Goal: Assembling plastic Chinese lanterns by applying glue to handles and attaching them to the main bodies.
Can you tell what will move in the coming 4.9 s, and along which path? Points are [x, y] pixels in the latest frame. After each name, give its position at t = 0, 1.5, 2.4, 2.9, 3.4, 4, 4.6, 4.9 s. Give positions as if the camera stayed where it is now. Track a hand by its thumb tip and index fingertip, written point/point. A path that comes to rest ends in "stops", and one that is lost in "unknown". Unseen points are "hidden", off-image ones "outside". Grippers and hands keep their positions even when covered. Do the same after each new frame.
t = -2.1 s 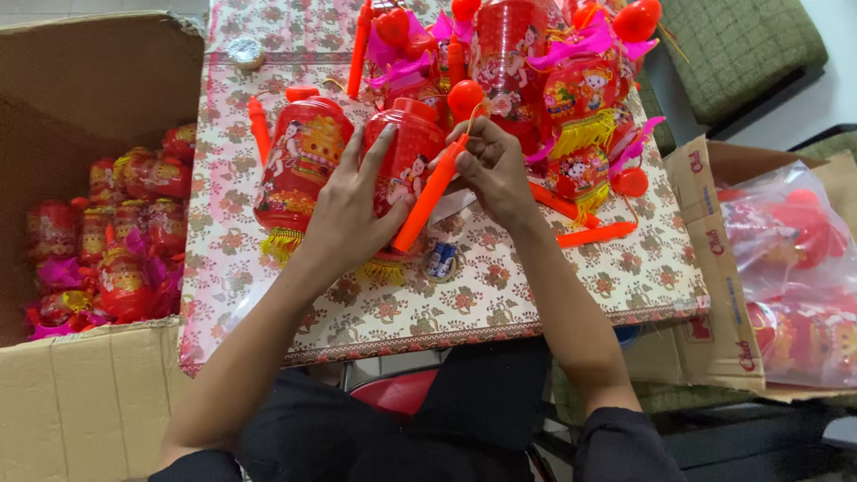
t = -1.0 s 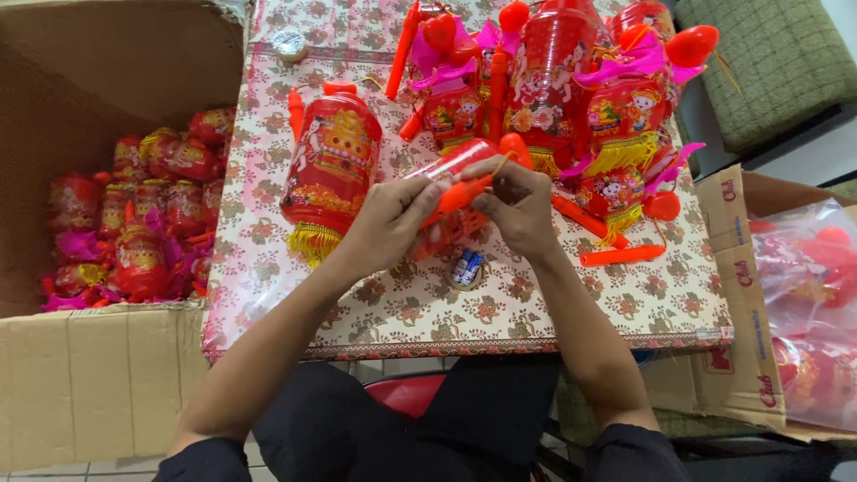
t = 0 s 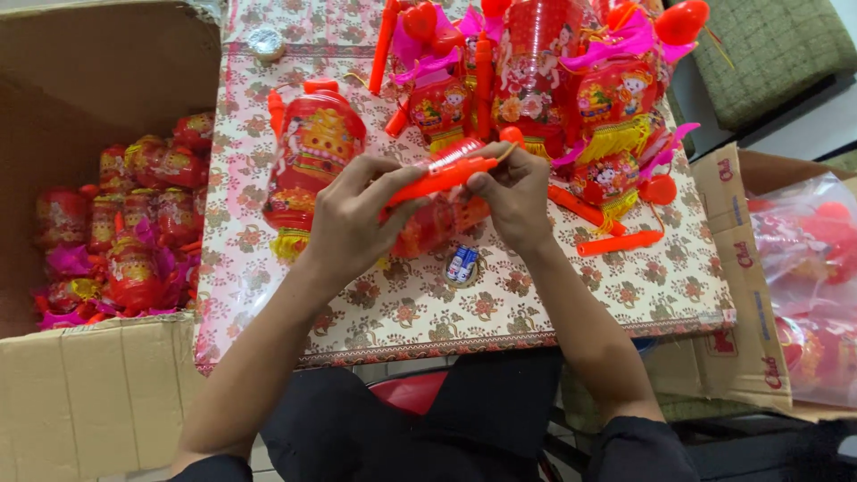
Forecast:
orange plastic handle tube: [422, 189] [419, 199] [394, 163] [403, 187] [399, 193] [395, 204] [404, 213] [408, 186]
orange handle tip with round knob: [493, 154] [499, 151] [489, 202] stops
blue and white battery: [457, 264] [457, 264] [457, 264] [457, 264] [433, 185] hidden hidden hidden
blue and white battery: [466, 266] [466, 266] [466, 266] [466, 266] [466, 266] [466, 266] [460, 266] [540, 168]
left hand: [422, 196]/[422, 171] [404, 175]/[429, 174] [405, 182]/[406, 157] [419, 202]/[411, 168] [419, 205]/[416, 175] [414, 220]/[413, 189] [417, 225]/[423, 194] [427, 197]/[419, 164]
right hand: [466, 176]/[465, 157] [462, 177]/[450, 157] [482, 231]/[492, 237] [462, 259]/[469, 249] [443, 186]/[457, 198] [450, 216]/[441, 181] [457, 257]/[462, 246] [558, 155]/[591, 178]

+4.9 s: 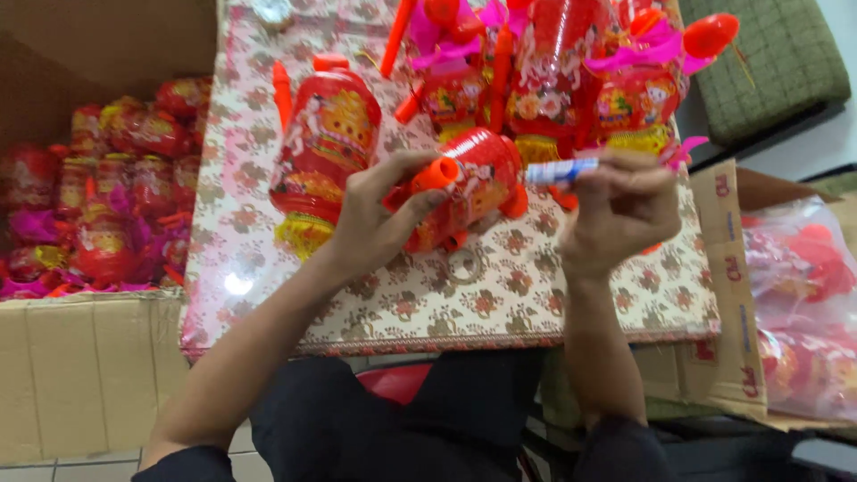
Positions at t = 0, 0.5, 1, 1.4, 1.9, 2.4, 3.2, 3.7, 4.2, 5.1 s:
orange plastic handle tube: [428, 179] [420, 170] [405, 170] [420, 186] [427, 171] [431, 177] [425, 227] [440, 203] [441, 213] [434, 206]
orange handle tip with round knob: [498, 214] [498, 214] [501, 209] [493, 209] [494, 204] [481, 183] [469, 222] [480, 205] [486, 214] [499, 208]
blue and white battery: [560, 171] [444, 162] [413, 165] [429, 183] [442, 181] [452, 180] hidden hidden hidden hidden
left hand: [448, 193]/[442, 157] [439, 184]/[439, 158] [410, 179]/[429, 155] [424, 198]/[443, 176] [440, 185]/[441, 154] [435, 186]/[443, 157] [421, 217]/[419, 237] [447, 204]/[448, 192] [448, 224]/[450, 207] [444, 212]/[431, 189]
right hand: [586, 161]/[614, 187] [461, 202]/[442, 155] [484, 238]/[491, 241] [466, 248]/[466, 231] [485, 218]/[484, 197] [474, 187]/[474, 171] [470, 230]/[448, 233] [461, 217]/[468, 200] [468, 226]/[471, 218] [491, 215]/[480, 214]

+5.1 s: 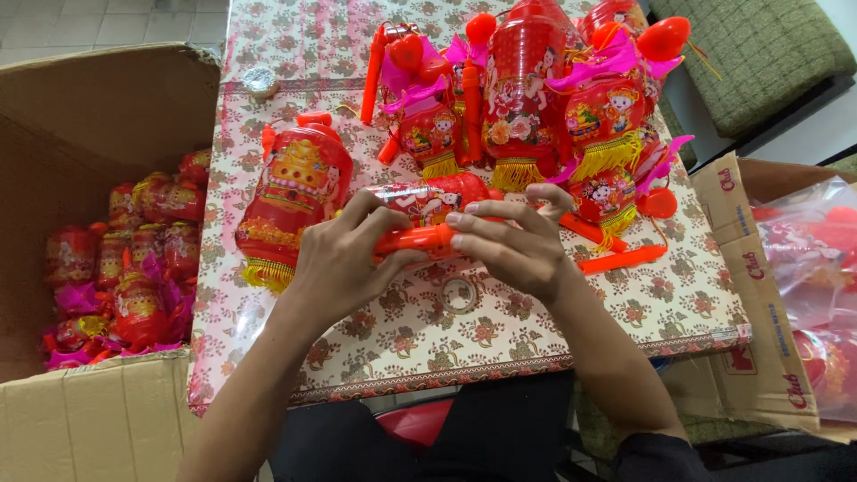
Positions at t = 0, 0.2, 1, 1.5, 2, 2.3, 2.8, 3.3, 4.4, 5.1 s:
large red plastic lantern with yellow fringe: [423, 212] [423, 212] [423, 212] [423, 212] [423, 212] [423, 212] [423, 212] [423, 212] [483, 183] [466, 184]
orange plastic handle tube: [407, 241] [413, 238] [402, 217] [400, 222] [404, 221] [406, 221] [412, 224] [421, 213] [359, 192] [365, 199]
orange handle tip with round knob: [465, 236] [468, 234] [482, 220] [484, 221] [485, 229] [487, 223] [489, 212] [489, 195] [404, 95] [393, 110]
left hand: [420, 245]/[405, 225] [413, 244]/[408, 225] [402, 227]/[395, 200] [401, 234]/[391, 204] [378, 214]/[377, 202] [386, 226]/[382, 207] [399, 234]/[391, 220] [409, 231]/[422, 195] [350, 189]/[363, 158] [352, 195]/[374, 170]
right hand: [462, 243]/[450, 243] [456, 244]/[459, 226] [478, 224]/[473, 236] [473, 226]/[480, 208] [475, 234]/[469, 253] [490, 231]/[475, 226] [480, 210]/[478, 215] [497, 200]/[514, 150] [554, 173]/[493, 148] [506, 160]/[448, 150]

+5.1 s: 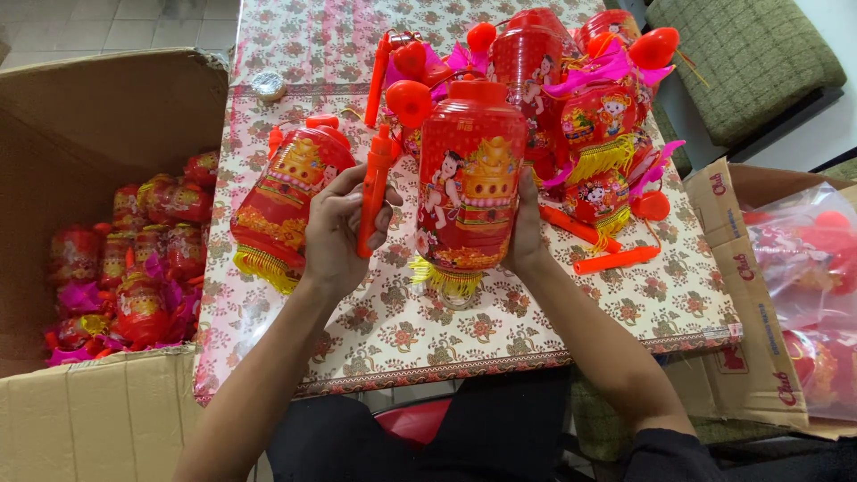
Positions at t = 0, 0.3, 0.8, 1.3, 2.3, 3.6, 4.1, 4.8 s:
large red plastic lantern with yellow fringe: [469, 181] [465, 182] [462, 183] [462, 184] [446, 190] [458, 192] [409, 209] [409, 209]
orange plastic handle tube: [372, 195] [369, 197] [366, 196] [367, 198] [375, 180] [392, 201] [388, 206] [398, 219]
orange handle tip with round knob: [400, 111] [395, 110] [392, 111] [391, 111] [391, 111] [418, 142] [418, 159] [405, 181]
left hand: [360, 191]/[381, 168] [361, 186]/[376, 171] [361, 180]/[368, 177] [362, 193]/[371, 176] [427, 211]/[394, 156] [403, 211]/[402, 180] [380, 200]/[389, 199] [404, 229]/[394, 216]
right hand: [507, 159]/[452, 150] [489, 162]/[442, 156] [519, 165]/[461, 157] [512, 160]/[449, 158] [486, 198]/[475, 151] [467, 177]/[499, 122] [402, 220]/[413, 186] [418, 219]/[415, 193]

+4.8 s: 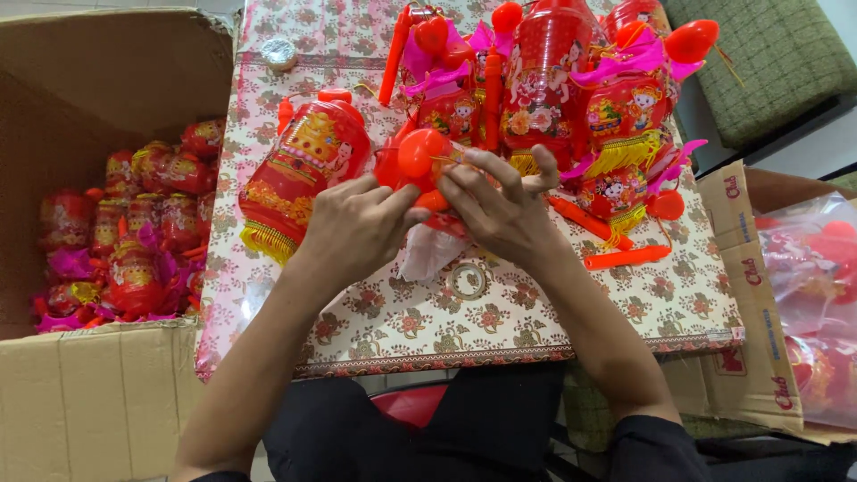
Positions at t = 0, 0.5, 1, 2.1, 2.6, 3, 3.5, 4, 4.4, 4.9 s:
orange plastic handle tube: [418, 202] [388, 207] [355, 181] [371, 188] [373, 183] [374, 192] [395, 203] [386, 191] [389, 199] [428, 211]
orange handle tip with round knob: [428, 163] [434, 152] [408, 158] [415, 162] [417, 160] [417, 163] [409, 167] [418, 164] [414, 156] [405, 131]
blue and white battery: hidden hidden hidden hidden hidden hidden hidden [397, 184] [386, 166] [447, 196]
left hand: [424, 213]/[413, 199] [402, 220]/[387, 202] [377, 188]/[364, 153] [357, 150]/[351, 136] [383, 188]/[370, 170] [404, 221]/[366, 162] [383, 194]/[392, 160] [395, 206]/[406, 176] [398, 193]/[410, 164] [437, 223]/[436, 196]
right hand: [440, 203]/[437, 176] [428, 211]/[419, 182] [409, 192]/[413, 164] [421, 195]/[423, 168] [429, 193]/[429, 164] [428, 190]/[429, 158] [425, 192]/[420, 167] [431, 179]/[424, 151] [418, 187]/[412, 153] [441, 191]/[445, 176]

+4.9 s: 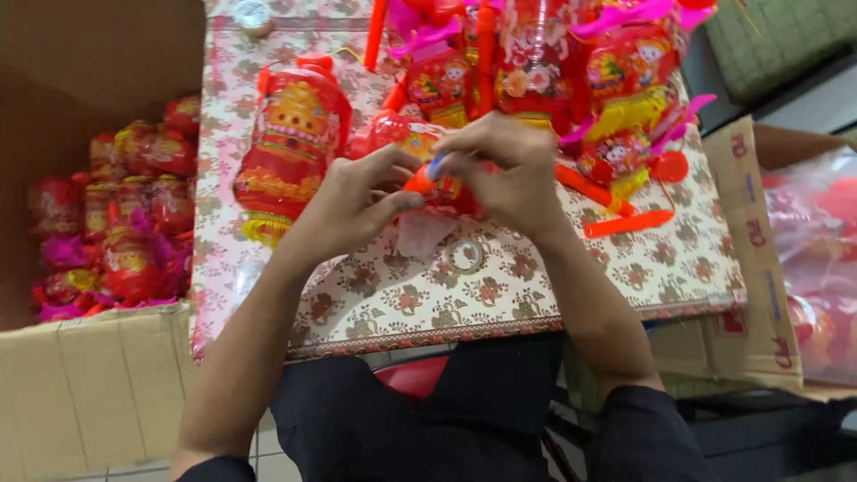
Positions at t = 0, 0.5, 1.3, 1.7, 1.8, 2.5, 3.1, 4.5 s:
large red plastic lantern with yellow fringe: [431, 161] [431, 161] [431, 161] [431, 161] [431, 161] [431, 161] [449, 148] [496, 159]
orange plastic handle tube: [418, 183] [414, 180] [405, 110] [362, 183] [353, 181] [289, 139] [301, 144] [365, 147]
orange handle tip with round knob: [394, 102] [394, 102] [394, 102] [394, 102] [394, 102] [394, 102] [374, 167] [413, 156]
blue and white battery: [437, 167] [467, 255] [462, 251] stops
left hand: [428, 197]/[426, 167] [420, 188]/[421, 162] [404, 190]/[409, 202] [367, 168]/[369, 144] [353, 169]/[356, 143] [278, 115]/[280, 89] [343, 163]/[327, 133] [405, 192]/[382, 133]
right hand: [430, 162]/[434, 146] [472, 243]/[477, 240] [445, 206]/[434, 195] [481, 230]/[469, 218] [481, 244]/[474, 239] [476, 164]/[490, 179] [476, 185]/[443, 63] [374, 191]/[376, 112]

